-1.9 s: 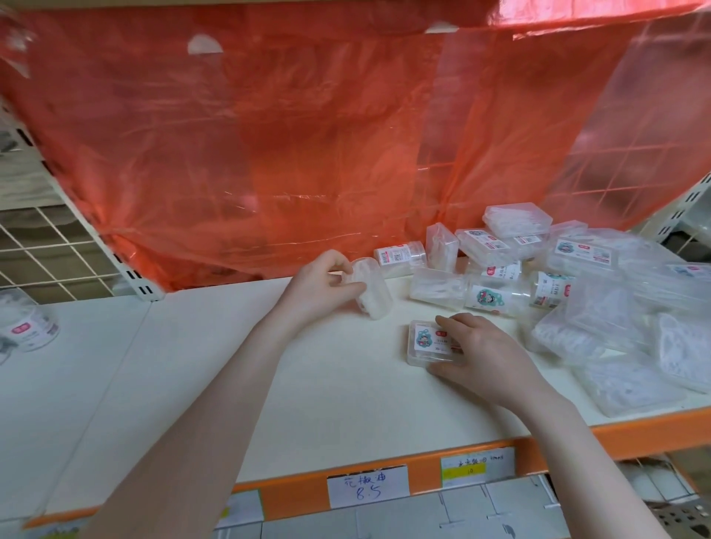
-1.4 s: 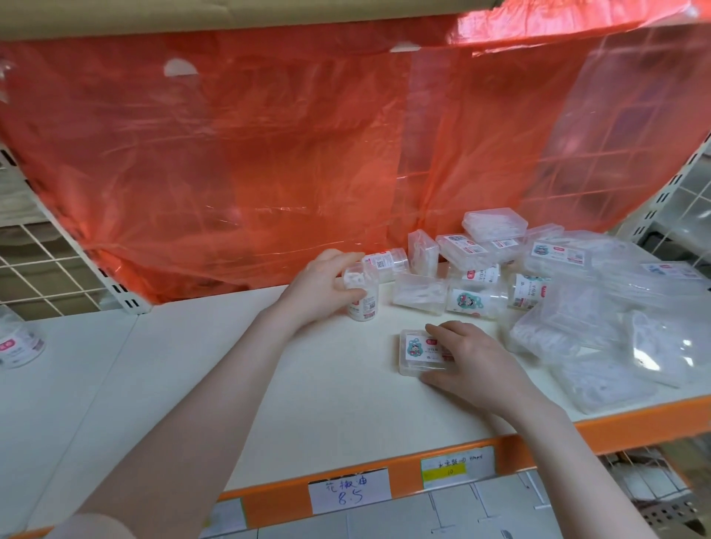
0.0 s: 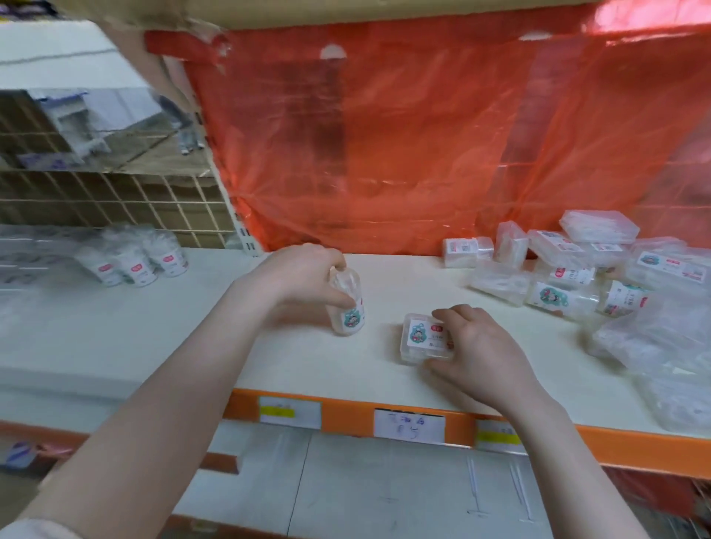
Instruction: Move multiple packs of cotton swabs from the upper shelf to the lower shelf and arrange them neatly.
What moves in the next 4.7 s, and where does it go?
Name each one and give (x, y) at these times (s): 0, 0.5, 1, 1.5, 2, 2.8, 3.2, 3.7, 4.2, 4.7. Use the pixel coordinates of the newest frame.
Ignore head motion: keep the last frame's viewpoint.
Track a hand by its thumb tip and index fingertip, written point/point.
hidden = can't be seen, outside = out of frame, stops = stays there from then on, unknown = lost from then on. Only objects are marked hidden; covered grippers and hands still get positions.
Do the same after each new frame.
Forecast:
clear round swab jar: (345, 302) (111, 358) (63, 328) (140, 261) (158, 263) (167, 263) (161, 264) stops
flat clear labeled swab box: (428, 339) (205, 360) (133, 329) (168, 295) (177, 288) (178, 289) (172, 294) (68, 304) outside outside
left hand: (352, 302)/(343, 270) (86, 368)/(92, 320) (35, 332)/(45, 290) (117, 265)/(126, 240) (147, 260)/(147, 241) (147, 254)/(160, 239) (141, 255)/(153, 239) outside/(7, 254) outside outside
right hand: (421, 352)/(425, 304) (201, 381)/(221, 333) (128, 346)/(150, 302) (161, 306)/(183, 275) (168, 297)/(193, 268) (170, 297)/(194, 269) (163, 303)/(186, 272) (59, 315)/(89, 278) outside outside

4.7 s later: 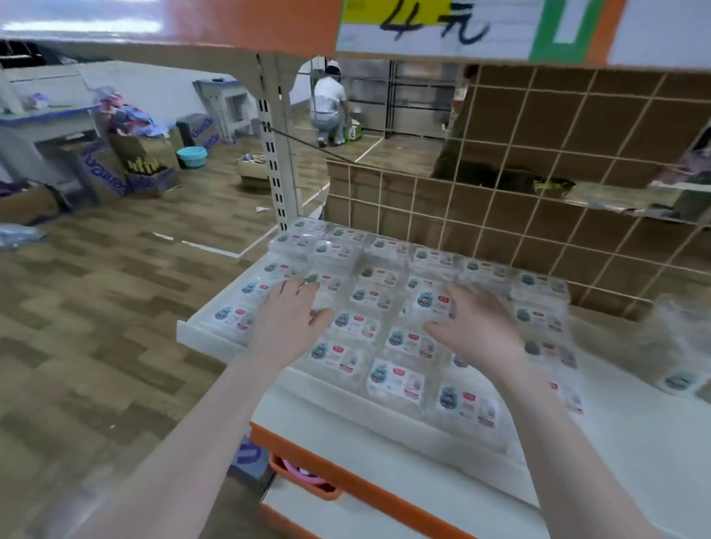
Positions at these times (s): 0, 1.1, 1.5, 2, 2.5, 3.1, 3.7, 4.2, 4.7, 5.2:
flat clear labeled swab box: (433, 304) (374, 265) (376, 265) (377, 268) (377, 268) hidden hidden hidden hidden hidden
left hand: (327, 314)/(306, 303) (312, 301)/(304, 291) (314, 298)/(305, 284) (322, 309)/(307, 295) (467, 409)/(456, 360) outside outside outside outside outside
right hand: (427, 315)/(440, 279) (369, 275)/(379, 247) (374, 273)/(381, 251) (432, 310)/(442, 292) outside unknown

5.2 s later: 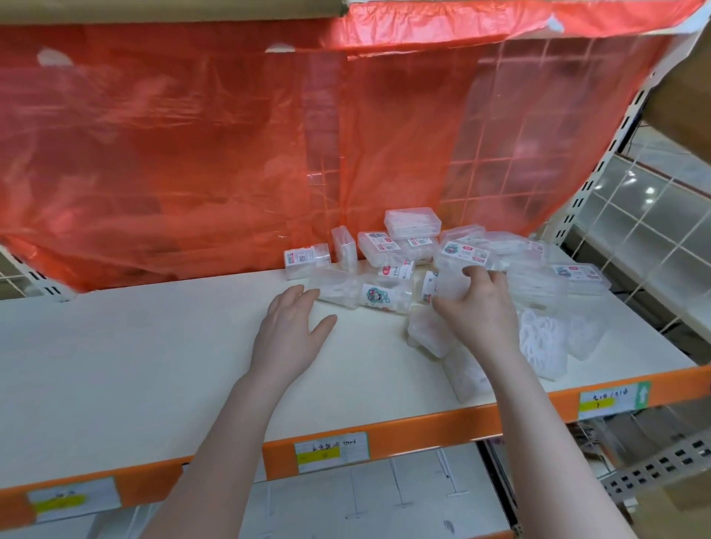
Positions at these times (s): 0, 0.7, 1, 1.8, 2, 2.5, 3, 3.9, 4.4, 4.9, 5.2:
clear round swab jar: (334, 288) (346, 283) (347, 283) (332, 303) (344, 299) (315, 301) (289, 325) (192, 366) outside outside outside
flat clear swab box: (453, 286) (465, 290) (470, 288) (457, 288) (466, 290) (453, 295) (412, 306) (314, 319) (32, 401) outside outside
left hand: (330, 311)/(315, 282) (351, 299)/(356, 262) (355, 298)/(354, 265) (330, 322)/(329, 277) (356, 320)/(351, 277) (332, 298)/(327, 263) (306, 324)/(307, 288) (196, 356)/(185, 313) outside outside outside
right hand: (438, 293)/(464, 268) (453, 300)/(477, 291) (458, 298)/(488, 269) (446, 304)/(474, 276) (456, 304)/(490, 273) (445, 311)/(472, 280) (403, 325)/(426, 286) (302, 345)/(319, 303) outside outside outside

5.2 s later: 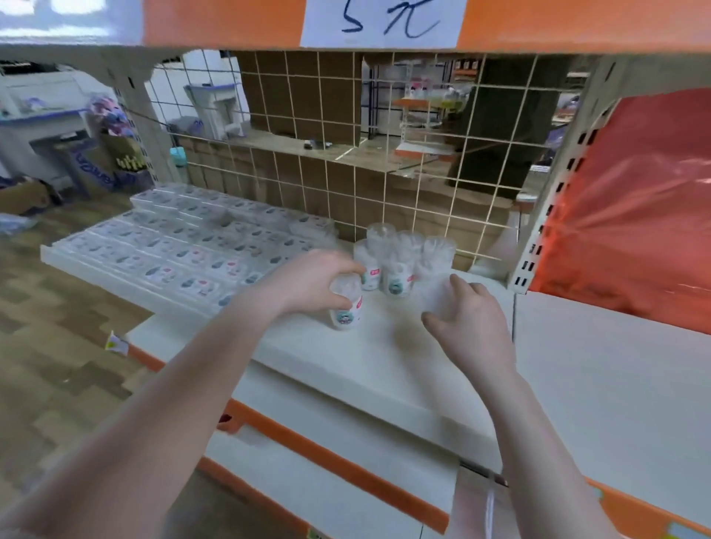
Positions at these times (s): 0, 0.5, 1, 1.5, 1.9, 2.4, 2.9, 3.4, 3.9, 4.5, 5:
clear round swab jar: (345, 301) (349, 288) (357, 283) (359, 285) (361, 284) (355, 282) stops
flat clear swab box: (435, 297) (416, 289) (407, 289) (413, 294) (420, 307) (388, 299) (233, 288) (203, 245) (202, 228) (191, 218) (181, 214)
left hand: (350, 300)/(365, 266) (348, 284)/(373, 259) (356, 278)/(381, 254) (358, 277)/(385, 260) (361, 277)/(384, 255) (307, 275)/(315, 257) (158, 273)/(173, 248) (156, 246)/(165, 227) (165, 242)/(169, 240) stops
right hand: (426, 310)/(446, 282) (412, 304)/(444, 269) (403, 305)/(439, 272) (411, 310)/(445, 274) (414, 322)/(442, 288) (382, 312)/(414, 273) (243, 302)/(283, 268) (212, 257)/(242, 233) (210, 240)/(234, 221) (197, 229)/(219, 209) (197, 224)/(218, 199)

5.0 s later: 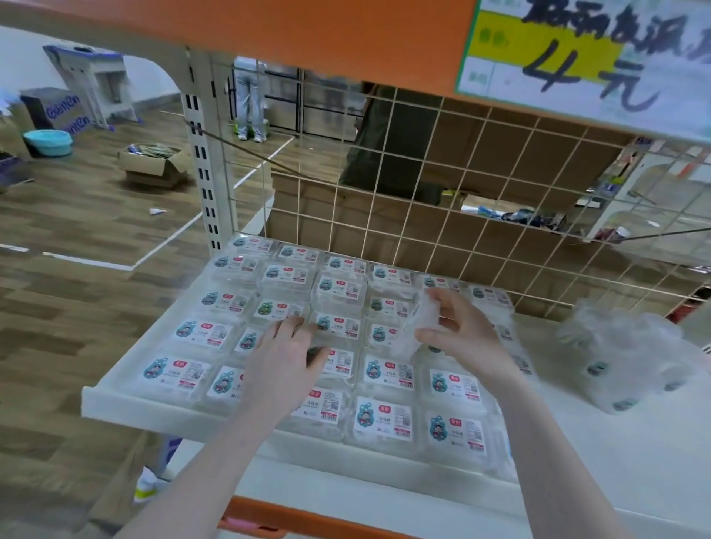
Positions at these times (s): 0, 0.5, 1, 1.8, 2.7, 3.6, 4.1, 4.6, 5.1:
flat clear swab box: (417, 326) (424, 347) (424, 358) (405, 340) (392, 300) (395, 307) (395, 307) hidden hidden
left hand: (324, 349)/(314, 334) (327, 344)/(319, 325) (326, 346)/(318, 328) (325, 344)/(317, 326) (328, 344)/(317, 335) (345, 348)/(334, 330) (577, 478)/(553, 416) outside outside
right hand: (411, 330)/(422, 287) (426, 368)/(435, 318) (427, 396)/(406, 324) (413, 353)/(403, 317) (391, 308)/(395, 285) (493, 419)/(513, 398) outside outside outside

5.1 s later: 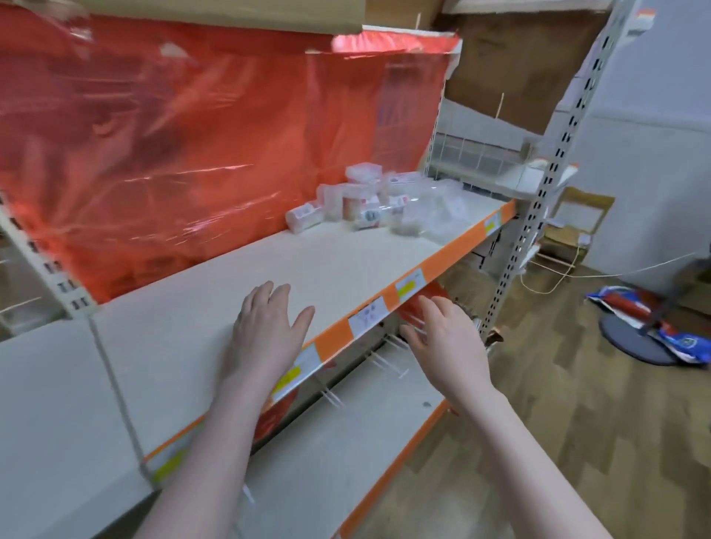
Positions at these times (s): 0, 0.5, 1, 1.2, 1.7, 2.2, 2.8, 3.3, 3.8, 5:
clear box of white swabs: (409, 219) (409, 219) (409, 219) (409, 219) (409, 219) (413, 217) (407, 219) (356, 270) (226, 478) hidden
clear box of white swabs: hidden (457, 204) (457, 204) (457, 204) (455, 203) (459, 199) (477, 197) (420, 219) (318, 335) outside
left hand: (308, 305)/(284, 283) (339, 233)/(319, 222) (387, 232)/(361, 228) (400, 229)/(373, 224) (408, 220)/(382, 213) (429, 204)/(407, 199) (427, 212)/(404, 205) (389, 263)/(358, 253) (285, 458)/(211, 474) unknown
right hand: (404, 326)/(417, 308) (423, 236)/(432, 221) (447, 217)/(454, 206) (445, 218)/(455, 207) (455, 215)/(459, 205) (456, 203)/(463, 195) (479, 204)/(479, 194) (421, 227)/(415, 212) (320, 345)/(311, 320) outside

